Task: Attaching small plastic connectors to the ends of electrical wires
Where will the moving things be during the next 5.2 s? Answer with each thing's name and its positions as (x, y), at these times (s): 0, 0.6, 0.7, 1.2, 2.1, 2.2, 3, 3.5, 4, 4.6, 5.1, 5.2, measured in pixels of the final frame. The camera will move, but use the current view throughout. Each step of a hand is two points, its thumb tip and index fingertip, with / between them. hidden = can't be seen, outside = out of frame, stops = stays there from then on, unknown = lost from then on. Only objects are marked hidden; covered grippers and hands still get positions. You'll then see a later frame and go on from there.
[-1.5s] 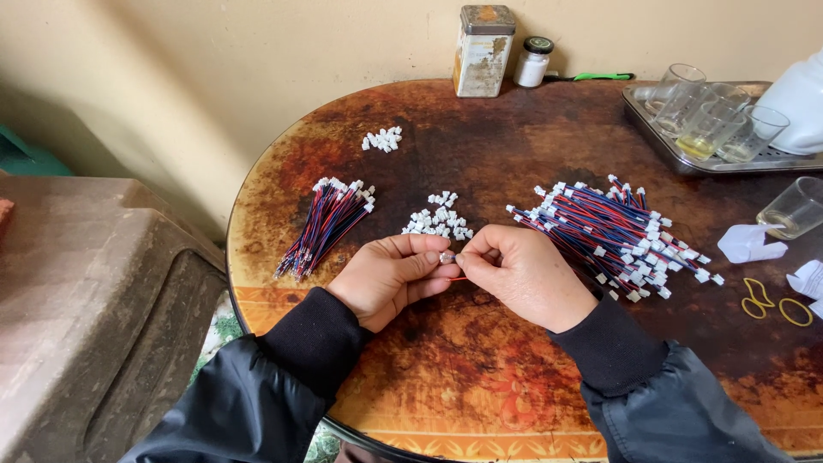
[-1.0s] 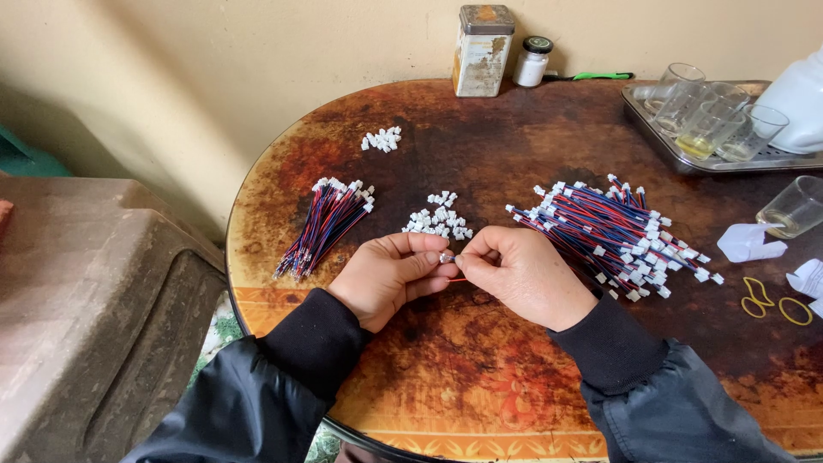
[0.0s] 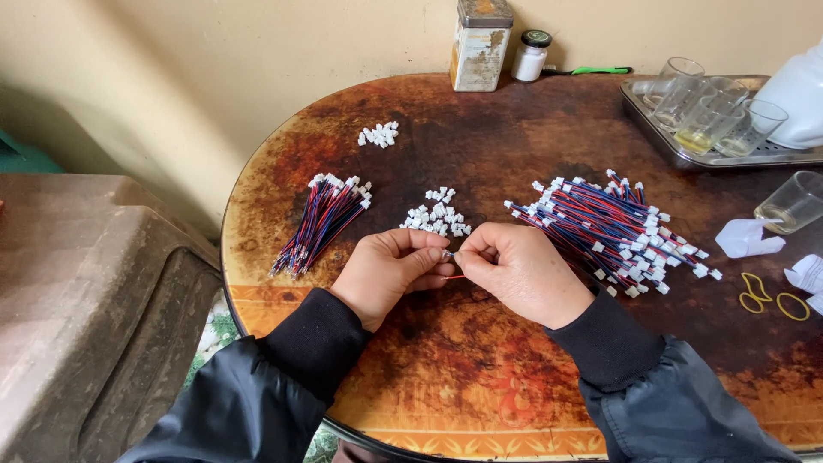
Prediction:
red, blue and black wire set: (459, 265) (459, 264) (459, 264) (458, 261) (458, 261) (458, 260) (455, 258) (452, 253) (450, 254) (449, 250) (444, 245) (444, 244)
small white plastic connector: (446, 255) (446, 255) (446, 255) (448, 250) (450, 253) (449, 253) (450, 249) (447, 243) (445, 244) (444, 238) (436, 237) (437, 237)
left hand: (441, 250)/(447, 246) (442, 249)/(447, 246) (442, 249)/(447, 246) (443, 245)/(446, 245) (447, 250)/(452, 250) (446, 250)/(452, 250) (447, 246)/(453, 248) (443, 239)/(448, 240) (440, 240)/(446, 241) (440, 234)/(447, 238) (430, 232)/(438, 236) (430, 230)/(437, 234)
right hand: (462, 258)/(464, 269) (461, 258)/(463, 268) (461, 258)/(464, 269) (462, 252)/(462, 261) (463, 251)/(465, 262) (462, 254)/(463, 264) (460, 249)/(459, 254) (461, 244)/(458, 253) (456, 249)/(455, 256) (458, 242)/(451, 249) (449, 252)/(449, 254) (449, 254)/(449, 254)

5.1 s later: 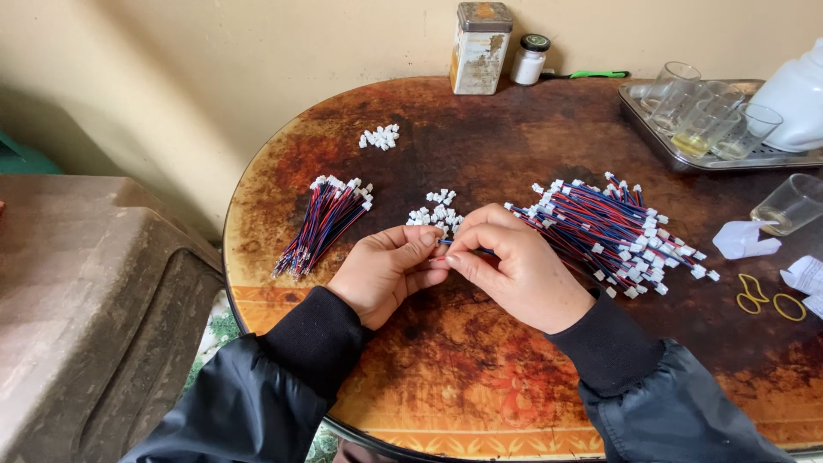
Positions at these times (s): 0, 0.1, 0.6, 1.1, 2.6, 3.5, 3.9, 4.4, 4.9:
red, blue and black wire set: (447, 247) (448, 246) (454, 246) (455, 247) (534, 241) (422, 249) (466, 232) (477, 226) (452, 248)
small white plastic connector: (438, 239) (440, 238) (440, 243) (440, 243) (520, 237) hidden hidden hidden hidden
left hand: (433, 234)/(440, 238) (433, 232)/(440, 236) (436, 236)/(440, 231) (437, 238)/(441, 233) (364, 216)/(355, 218) (432, 222)/(439, 234) (461, 238)/(467, 243) (427, 245)/(436, 247) (441, 251)/(448, 249)
right hand: (453, 253)/(452, 256) (452, 256)/(452, 256) (463, 244)/(473, 256) (462, 241)/(470, 253) (538, 216)/(539, 227) (451, 213)/(440, 215) (476, 212)/(472, 219) (507, 202)/(516, 181) (462, 244)/(459, 251)

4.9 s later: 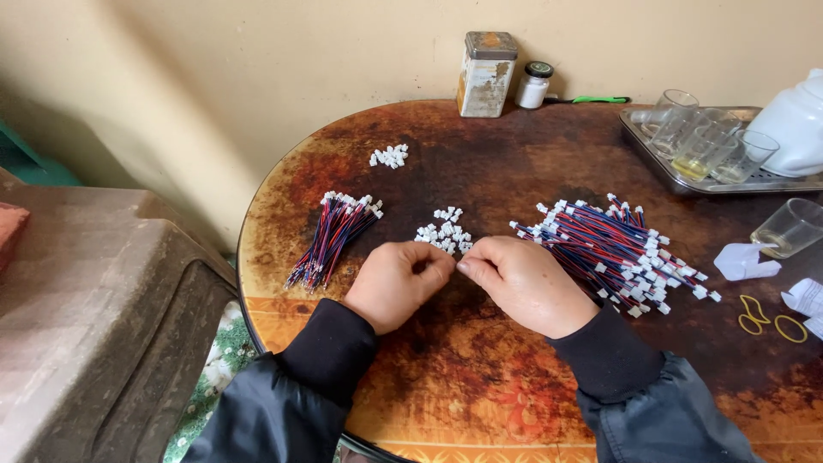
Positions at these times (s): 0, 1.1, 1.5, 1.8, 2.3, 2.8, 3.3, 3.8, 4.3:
red, blue and black wire set: (457, 262) (454, 242) (453, 243) (457, 243) (457, 251) (474, 265) (472, 271) stops
left hand: (446, 265)/(453, 263) (442, 237)/(443, 243) (437, 233)/(440, 241) (437, 234)/(439, 236) (451, 244)/(454, 248) (448, 272)/(445, 259) (445, 245)/(447, 244) (446, 248)/(456, 250) (448, 248)/(457, 251)
right hand: (466, 259)/(464, 266) (470, 246)/(468, 256) (470, 245)/(467, 254) (469, 247)/(464, 240) (465, 248)/(462, 257) (480, 247)/(477, 257) (476, 256)/(472, 267) stops

